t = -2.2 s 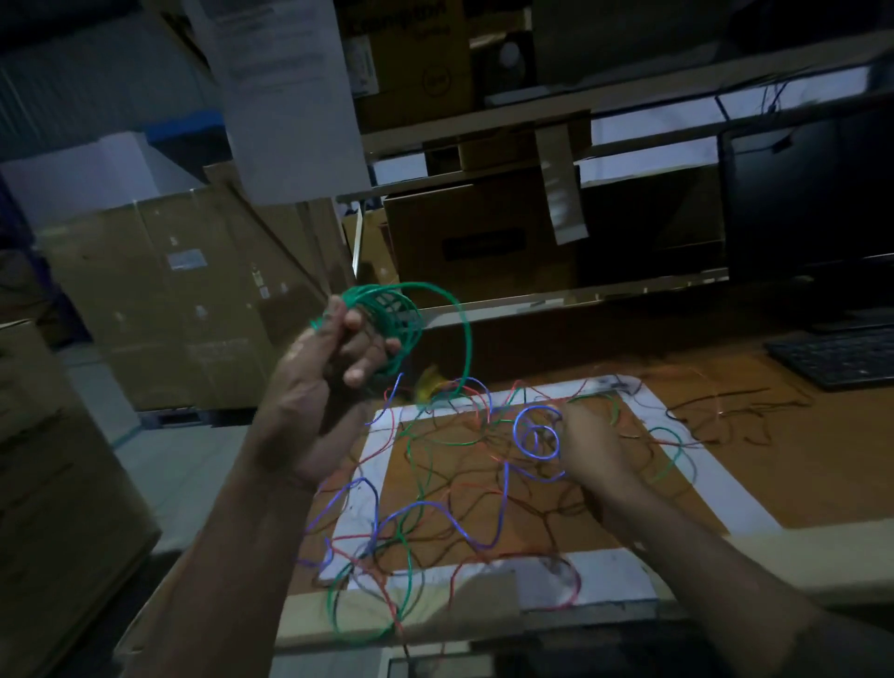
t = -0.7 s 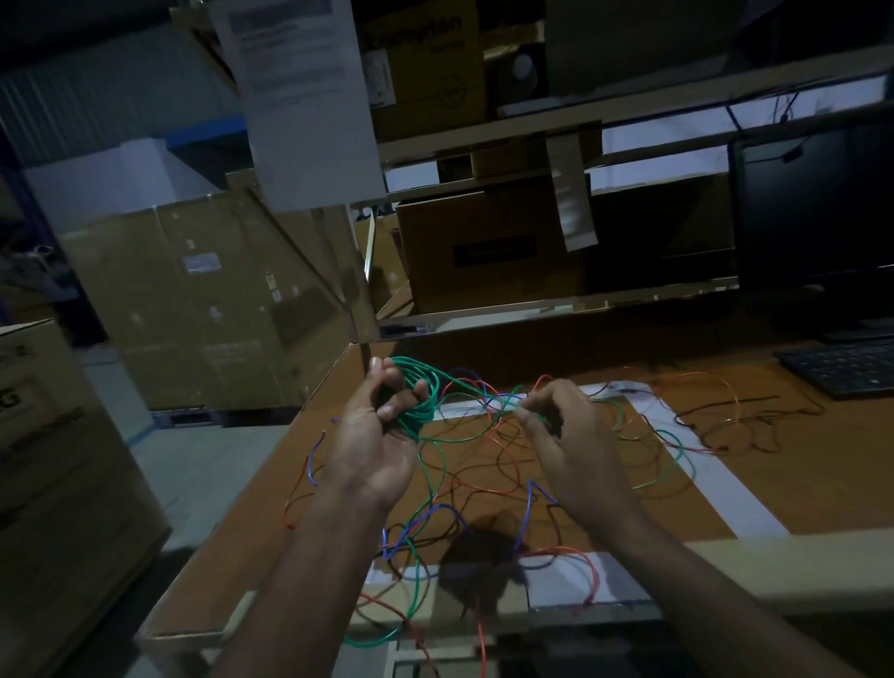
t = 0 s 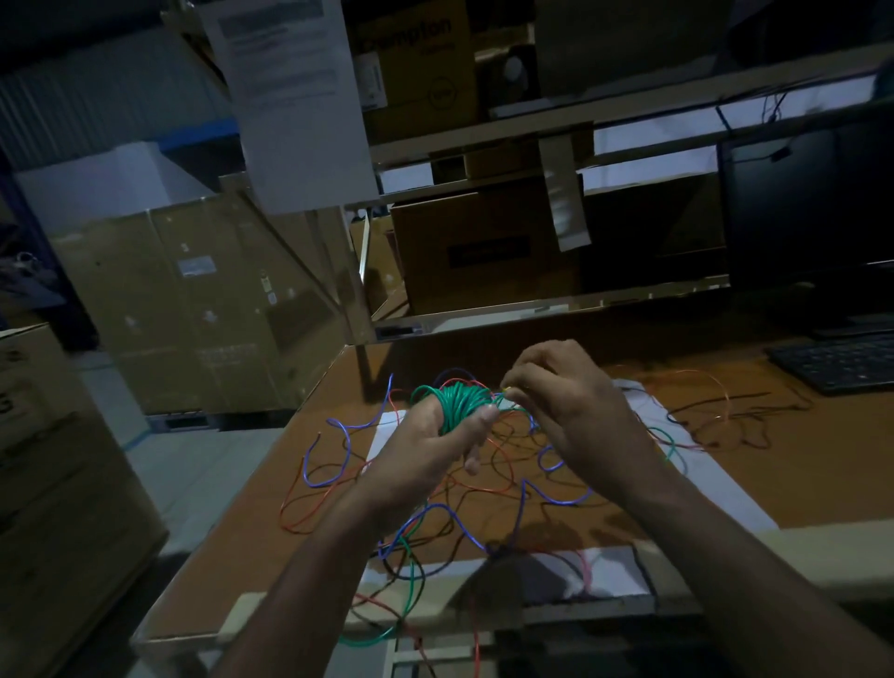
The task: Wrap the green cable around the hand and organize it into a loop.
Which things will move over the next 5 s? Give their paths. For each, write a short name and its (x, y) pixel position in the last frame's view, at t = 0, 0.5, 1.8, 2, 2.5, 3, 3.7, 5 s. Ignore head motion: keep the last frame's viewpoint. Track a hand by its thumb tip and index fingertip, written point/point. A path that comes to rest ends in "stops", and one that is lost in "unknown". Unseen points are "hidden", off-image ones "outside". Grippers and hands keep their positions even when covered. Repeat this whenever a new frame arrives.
green cable with yellow tip: (458, 405) (485, 425) (482, 425) (493, 432) (482, 432) (472, 429) (477, 420) (589, 435)
left hand: (491, 402)/(489, 423) (463, 370)/(466, 430) (472, 396)/(466, 389) (476, 404)/(472, 395) (463, 398)/(464, 385) (454, 404)/(474, 415) (467, 399)/(488, 416) (586, 401)/(597, 446)
right hand: (512, 394)/(507, 377) (501, 387)/(497, 407) (501, 357)/(488, 390) (489, 376)/(481, 401) (497, 387)/(489, 401) (487, 427)/(496, 377) (517, 385)/(505, 409) (603, 380)/(596, 406)

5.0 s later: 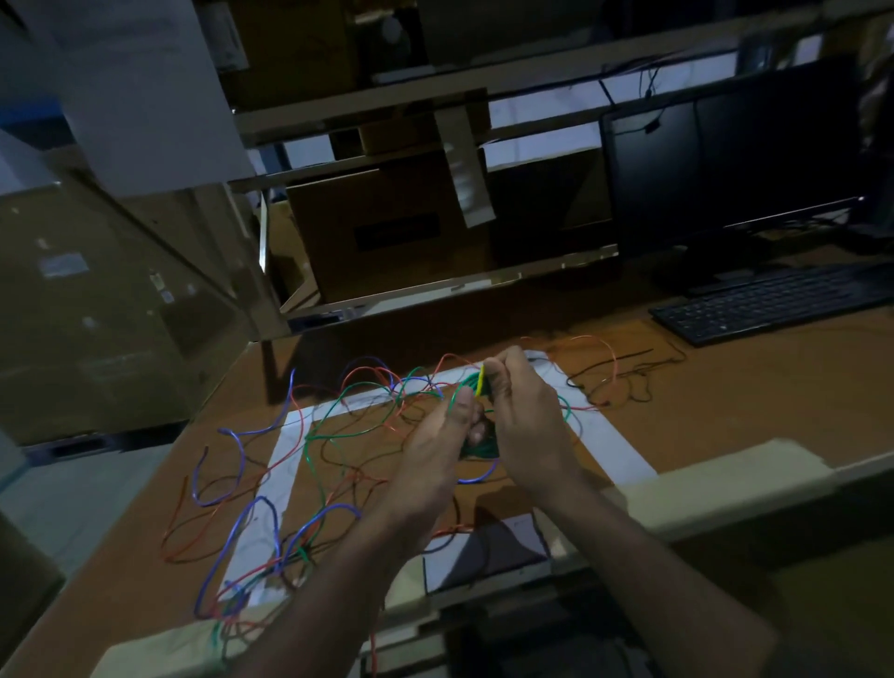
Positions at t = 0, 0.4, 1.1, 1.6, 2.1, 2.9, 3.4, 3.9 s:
green cable with yellow tip: (478, 412) (496, 391) (535, 402) (555, 386) (556, 386) (545, 378) (535, 370) (520, 376)
black twist tie: (654, 365) (654, 365) (654, 365) hidden hidden (652, 320) (626, 319) (553, 339)
left hand: (470, 379)/(486, 423) (484, 367)/(509, 386) (513, 357)/(535, 391) (540, 350)/(558, 373) (539, 352)/(555, 371) (533, 346)/(551, 365) (520, 336)/(542, 348) (504, 340)/(517, 369)
right hand: (488, 356)/(485, 382) (523, 369)/(509, 377) (556, 383)/(542, 380) (653, 362)/(641, 357) (607, 375)/(597, 376) (650, 347)/(634, 333) (607, 317)/(597, 305) (574, 355)/(582, 345)

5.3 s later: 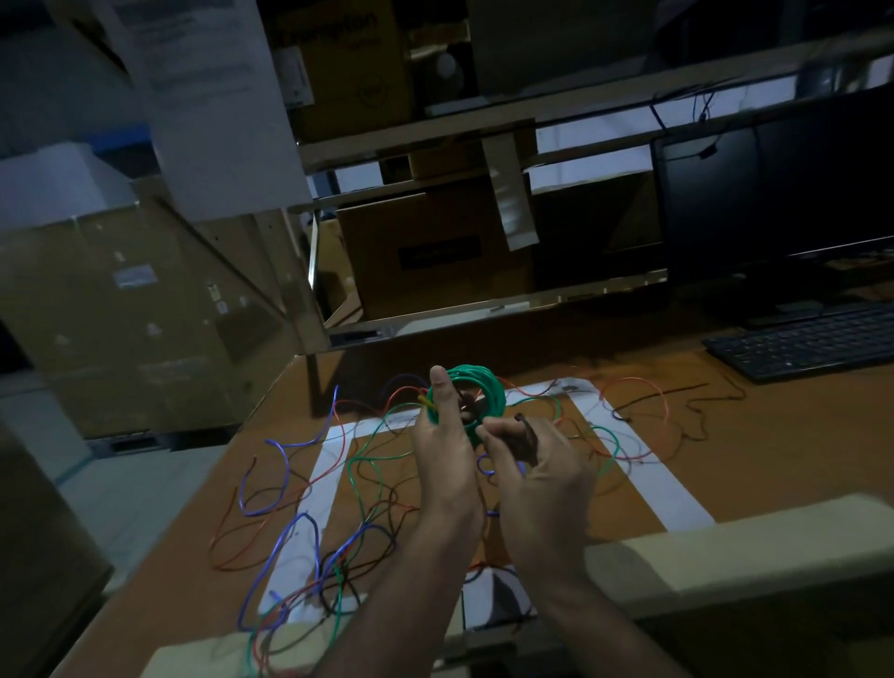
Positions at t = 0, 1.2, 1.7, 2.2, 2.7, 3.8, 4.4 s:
green cable with yellow tip: (472, 398) (457, 417) (460, 419) (478, 443) (486, 468) (485, 512) (480, 517)
black twist tie: (503, 419) (483, 444) (472, 442) (517, 403) (504, 401) (503, 445) (495, 456)
left hand: (441, 368)/(474, 383) (407, 383)/(440, 393) (424, 375)/(450, 386) (459, 390)/(473, 391) (473, 405)/(487, 407) (486, 450)/(491, 454) (481, 456)/(487, 457)
right hand: (485, 430)/(489, 417) (474, 449)/(488, 453) (471, 456)/(484, 458) (506, 408)/(509, 402) (527, 395)/(522, 383) (514, 452)/(512, 443) (502, 460)/(502, 451)

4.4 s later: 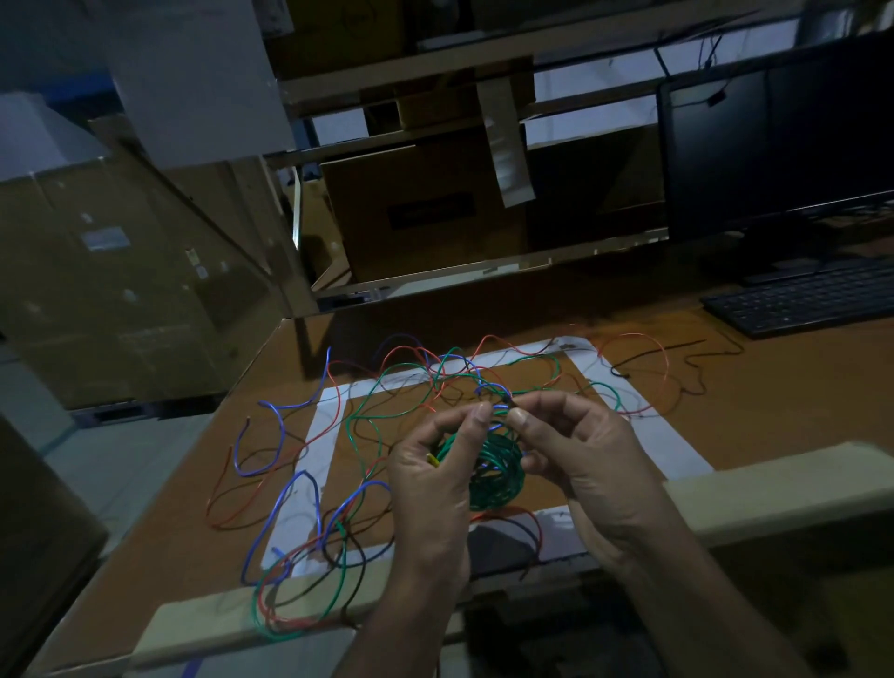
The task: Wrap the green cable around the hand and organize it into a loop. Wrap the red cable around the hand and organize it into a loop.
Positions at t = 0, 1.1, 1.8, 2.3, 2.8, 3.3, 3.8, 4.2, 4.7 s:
green cable with yellow tip: (489, 468) (491, 468) (453, 440) (435, 413) (552, 375) (680, 303) (613, 337) stops
black twist tie: (503, 408) (509, 405) (494, 434) (471, 411) (586, 374) (701, 310) hidden hidden hidden
left hand: (489, 408)/(494, 409) (491, 408)/(497, 412) (452, 368)/(450, 381) (431, 339)/(427, 356) (585, 351)/(541, 321) (639, 336)/(615, 328) (582, 332)/(568, 320) (529, 332)/(521, 322) (364, 435)/(361, 421)
right hand: (510, 412)/(510, 404) (530, 381)/(518, 394) (579, 347)/(572, 352) (493, 399)/(499, 370) (586, 371)/(574, 369) (703, 294)/(712, 297) (625, 312)/(639, 330) (637, 292)/(657, 301) (480, 450)/(477, 456)

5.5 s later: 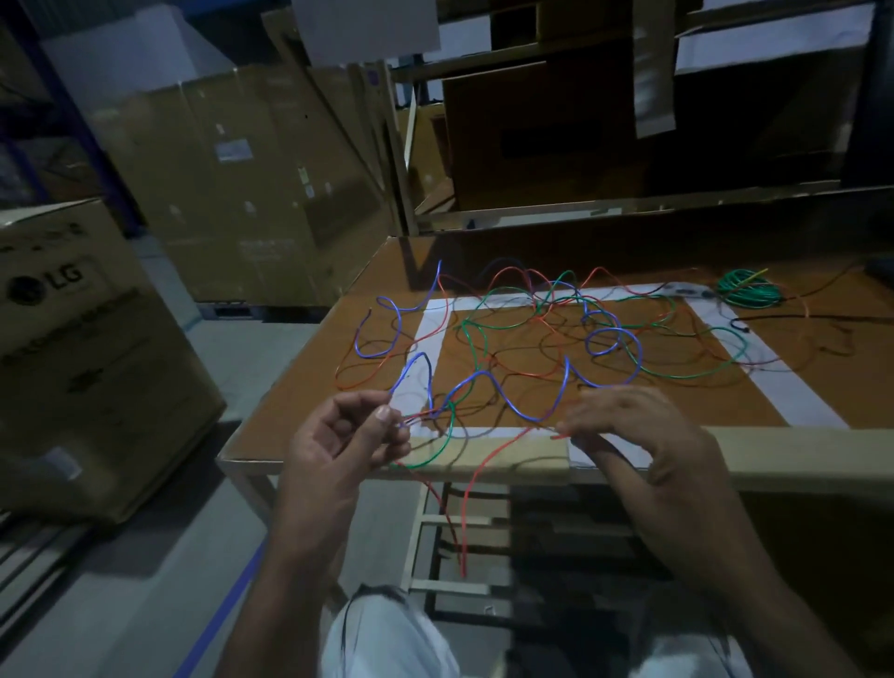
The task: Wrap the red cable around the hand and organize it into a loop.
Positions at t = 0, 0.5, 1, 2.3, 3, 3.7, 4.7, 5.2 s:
red cable: (514, 439) (445, 382) (424, 287) (387, 249) (424, 228) (426, 255) (405, 214) (365, 186)
left hand: (385, 411)/(388, 398) (467, 385)/(470, 344) (387, 298)/(401, 254) (358, 187)/(395, 163) (407, 214)/(414, 259) (379, 183)/(410, 209) (426, 212)/(449, 241) (334, 149)/(339, 137)
right hand: (580, 431)/(564, 428) (470, 377)/(455, 361) (427, 440)/(415, 402) (445, 339)/(459, 359) (444, 205)/(447, 218) (460, 268)/(452, 279) (482, 244)/(469, 247) (460, 261)/(464, 276)

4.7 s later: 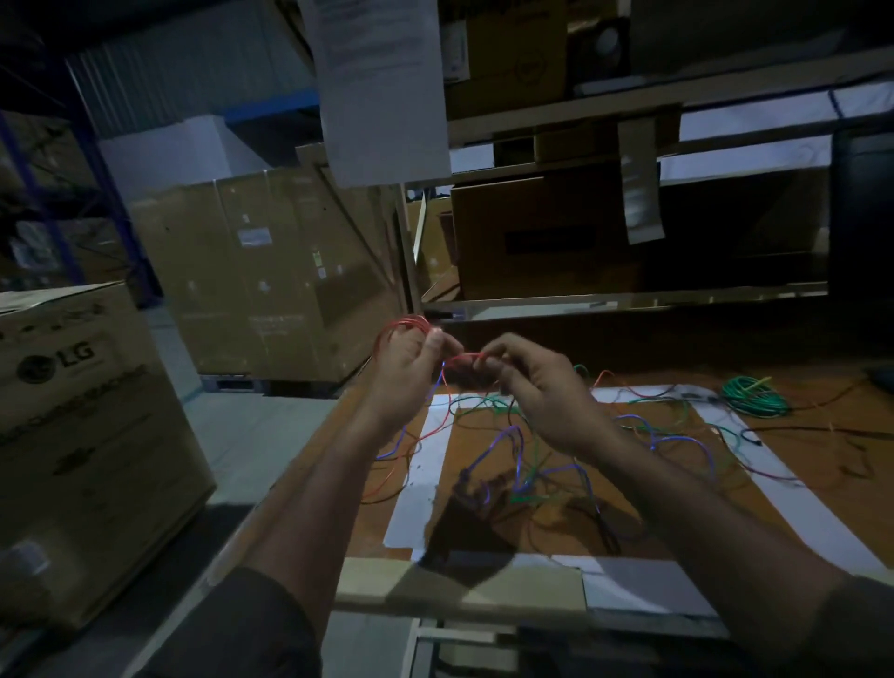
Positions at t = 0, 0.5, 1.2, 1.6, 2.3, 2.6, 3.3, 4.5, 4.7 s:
red cable: (416, 330) (379, 305) (414, 312) (420, 330) (413, 291) (381, 315) (486, 347) (422, 303) (380, 284)
left hand: (436, 327)/(458, 353) (353, 275)/(359, 270) (381, 306)/(397, 305) (447, 322)/(470, 338) (371, 255)/(386, 243) (365, 286)/(390, 271) (456, 313)/(470, 331) (390, 262)/(406, 257) (349, 246)/(376, 238)
right hand: (490, 362)/(477, 364) (467, 371)/(472, 386) (484, 380)/(481, 394) (479, 384)/(468, 378) (509, 373)/(511, 380) (499, 398)/(491, 394) (498, 318)/(497, 333) (488, 370)/(501, 381) (500, 377)/(507, 390)

